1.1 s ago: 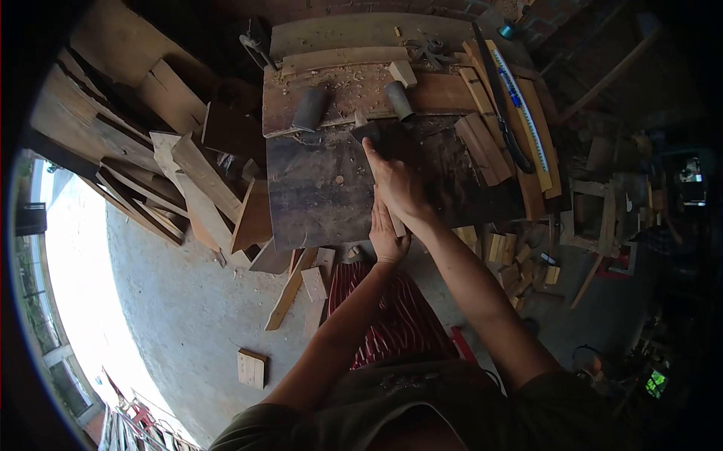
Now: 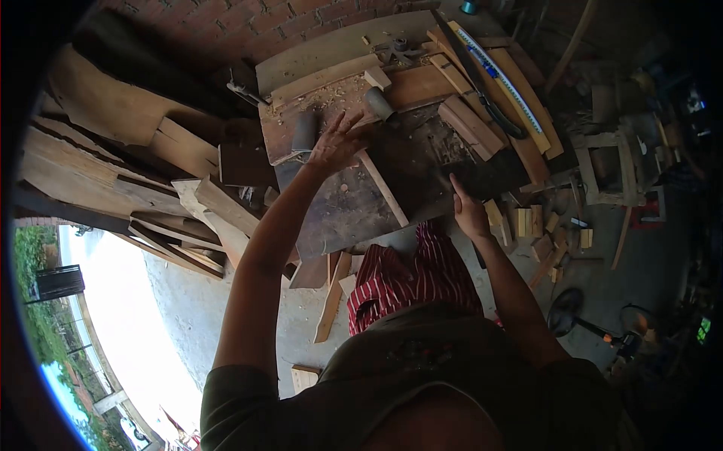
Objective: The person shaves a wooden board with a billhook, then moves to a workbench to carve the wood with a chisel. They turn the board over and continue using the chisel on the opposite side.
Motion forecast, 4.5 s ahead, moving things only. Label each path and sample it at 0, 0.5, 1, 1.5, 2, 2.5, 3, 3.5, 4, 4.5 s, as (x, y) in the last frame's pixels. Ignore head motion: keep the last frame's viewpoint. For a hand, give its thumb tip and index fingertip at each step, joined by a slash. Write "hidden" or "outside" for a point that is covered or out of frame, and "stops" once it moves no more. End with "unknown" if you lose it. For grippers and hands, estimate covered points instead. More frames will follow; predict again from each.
rectangular wooden board: (381, 184) (348, 180) (366, 145) (379, 179) (357, 207) (355, 230) (374, 236) (376, 234) (359, 216) (355, 185)
dark billhook with a long handle: (450, 180) (439, 174) (437, 173) (441, 174) (442, 161) stops
left hand: (355, 157)/(372, 133) (340, 204)/(333, 210) (385, 172)/(375, 162) (374, 203)/(374, 185) (356, 248)/(356, 219) (320, 244)/(346, 248) (341, 241)/(360, 251) (345, 240)/(364, 245) (325, 243)/(375, 225) (362, 199)/(379, 192)
right hand: (456, 195)/(454, 172) (454, 198)/(446, 176) (452, 200)/(444, 176) (450, 199)/(443, 176) (413, 158)/(416, 130) (377, 153)/(375, 128) (400, 155)/(398, 133) (408, 157)/(407, 135) (392, 146)/(387, 130) (385, 177)/(378, 174)

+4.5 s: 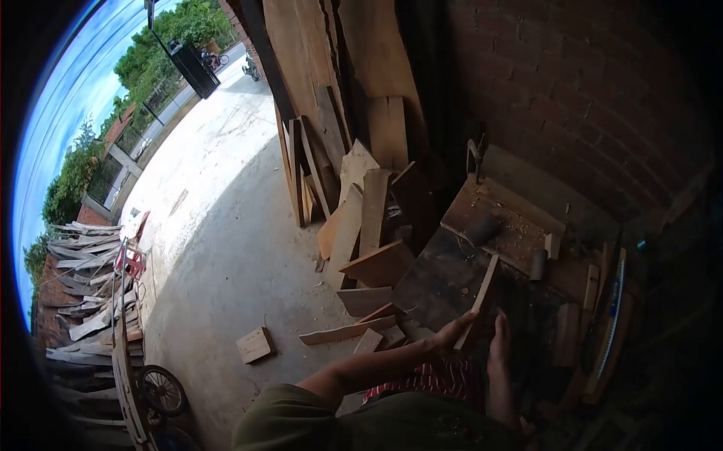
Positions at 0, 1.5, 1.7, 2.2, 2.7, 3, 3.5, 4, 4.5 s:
rectangular wooden board: (480, 300) (480, 302) (478, 303) (477, 326) (466, 324) (450, 328) (452, 328) stops
left hand: (477, 314)/(485, 319) (462, 304)/(469, 295) (463, 305)/(467, 295) (463, 319)/(474, 308) (439, 303)/(445, 301) (432, 345)/(435, 340) (442, 341)/(444, 346) (441, 340)/(442, 344) (445, 336)/(450, 341)
right hand: (502, 316)/(496, 308) (480, 335)/(492, 319) (479, 337)/(490, 321) (522, 322)/(532, 318) (495, 356)/(494, 354) (469, 370)/(465, 371) (477, 366)/(473, 364) (471, 370)/(466, 368) (483, 365)/(475, 365)

